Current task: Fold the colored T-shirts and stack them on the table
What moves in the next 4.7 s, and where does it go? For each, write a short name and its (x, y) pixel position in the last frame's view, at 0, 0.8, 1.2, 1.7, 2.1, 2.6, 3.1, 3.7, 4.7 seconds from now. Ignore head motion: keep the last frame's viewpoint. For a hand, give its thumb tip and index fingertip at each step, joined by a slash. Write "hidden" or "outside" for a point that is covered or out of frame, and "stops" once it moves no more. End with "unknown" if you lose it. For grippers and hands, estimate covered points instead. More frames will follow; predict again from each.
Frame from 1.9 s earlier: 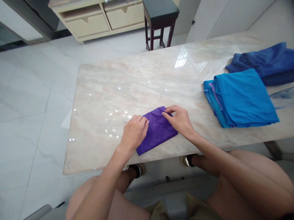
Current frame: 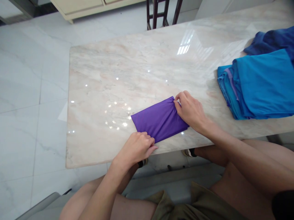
purple T-shirt with pink striped sleeve: (160, 120) (160, 123) (164, 125) outside outside (269, 84) (257, 84) (257, 84) (251, 82)
left hand: (156, 144)/(150, 147) (145, 120)/(139, 106) (138, 110)/(137, 103) (157, 122)/(157, 120) (152, 116)/(147, 114) (155, 112)/(150, 110) (155, 116)/(153, 115) (141, 142)/(143, 137) (156, 123)/(155, 124)
right hand: (174, 100)/(173, 101) (170, 111)/(166, 100) (176, 118)/(180, 116) outside outside outside (244, 89)/(239, 77) (213, 195)/(216, 198) (288, 80)/(274, 78)

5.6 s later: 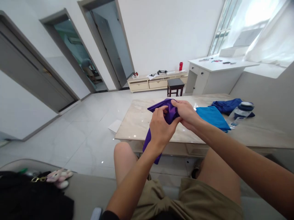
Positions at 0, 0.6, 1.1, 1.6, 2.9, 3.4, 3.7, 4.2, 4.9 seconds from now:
purple T-shirt with pink striped sleeve: (164, 119) (164, 115) (165, 123) (163, 131) (165, 135) (166, 129) (167, 132) (167, 120) (164, 126)
left hand: (179, 116)/(170, 110) (111, 99)/(112, 106) (116, 95)/(117, 101) (145, 144)/(150, 135) (160, 131)/(154, 131) (156, 114)/(155, 118) (158, 122)/(158, 120) (152, 112)/(152, 116) (149, 110)/(149, 112)
right hand: (168, 96)/(170, 107) (210, 81)/(205, 88) (195, 84)/(200, 94) (178, 145)/(171, 136) (167, 126)/(171, 131) (177, 115)/(178, 119) (171, 122)/(173, 119) (186, 108)/(186, 114) (175, 115)/(178, 116)

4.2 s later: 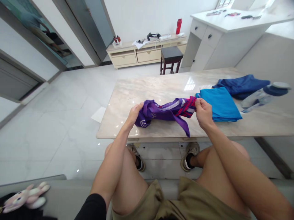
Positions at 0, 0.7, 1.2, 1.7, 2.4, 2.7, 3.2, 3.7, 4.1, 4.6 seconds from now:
purple T-shirt with pink striped sleeve: (164, 112) (160, 119) (153, 121) (116, 158) (119, 192) (173, 165) (170, 155) (159, 135) (158, 133) (156, 123)
left hand: (143, 103)/(144, 108) (138, 99)/(139, 102) (92, 65)/(98, 71) unknown
right hand: (196, 96)/(192, 104) (176, 104)/(179, 105) outside/(263, 44) (131, 140)/(134, 134) (285, 60)/outside unknown

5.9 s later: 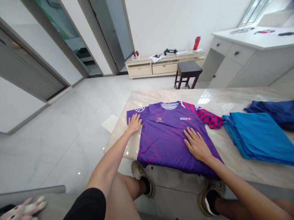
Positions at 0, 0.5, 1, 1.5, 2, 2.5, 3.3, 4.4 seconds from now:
purple T-shirt with pink striped sleeve: (171, 136) (171, 137) (169, 142) (170, 141) (173, 143) (173, 144) (174, 147) (175, 138)
left hand: (141, 119)/(140, 114) (157, 142)/(156, 132) (138, 133)/(137, 130) (130, 121)/(125, 120) (128, 122)/(124, 122) (124, 121)/(121, 124) (144, 130)/(142, 127) (159, 132)/(159, 128)
right hand: (184, 140)/(182, 130) (187, 149)/(186, 138) (210, 138)/(205, 135) (209, 120)/(211, 117) (218, 116)/(222, 118) (228, 116)/(233, 119) (200, 133)/(204, 130) (187, 125)/(186, 126)

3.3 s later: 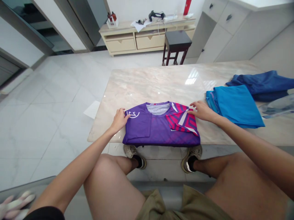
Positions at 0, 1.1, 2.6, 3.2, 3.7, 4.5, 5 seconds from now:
purple T-shirt with pink striped sleeve: (161, 126) (162, 118) (163, 124) (165, 113) (169, 123) (166, 122) (164, 111)
left hand: (130, 115)/(127, 111) (146, 114)/(146, 111) (136, 99)/(134, 96) (138, 82)/(136, 81) (138, 126)/(139, 128) (145, 115)/(142, 106) (145, 102)/(141, 95)
right hand: (185, 111)/(189, 108) (173, 104)/(172, 105) (183, 98)/(184, 94) (184, 77)/(185, 76) unknown

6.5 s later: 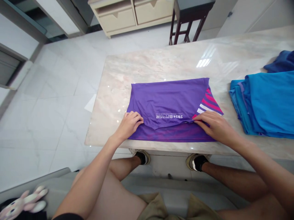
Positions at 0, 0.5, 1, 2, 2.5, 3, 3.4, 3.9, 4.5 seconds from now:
purple T-shirt with pink striped sleeve: (171, 109) (170, 113) (170, 112) (176, 126) (158, 124) (155, 122) (155, 122) (162, 129) (162, 127)
left hand: (142, 121)/(142, 123) (141, 129)/(140, 132) (164, 124)/(163, 126) (217, 151)/(215, 157) (157, 130)/(159, 129) (137, 126)/(139, 129) (128, 128)/(126, 132) (138, 134)/(134, 138) (148, 98)/(147, 100)
right hand: (195, 121)/(191, 123) (201, 130)/(197, 132) (224, 115)/(223, 118) (212, 105)/(213, 111) (179, 79)/(170, 92) (152, 92)/(152, 87) (171, 93)/(171, 91) (185, 99)/(183, 98) (183, 106)/(182, 106)

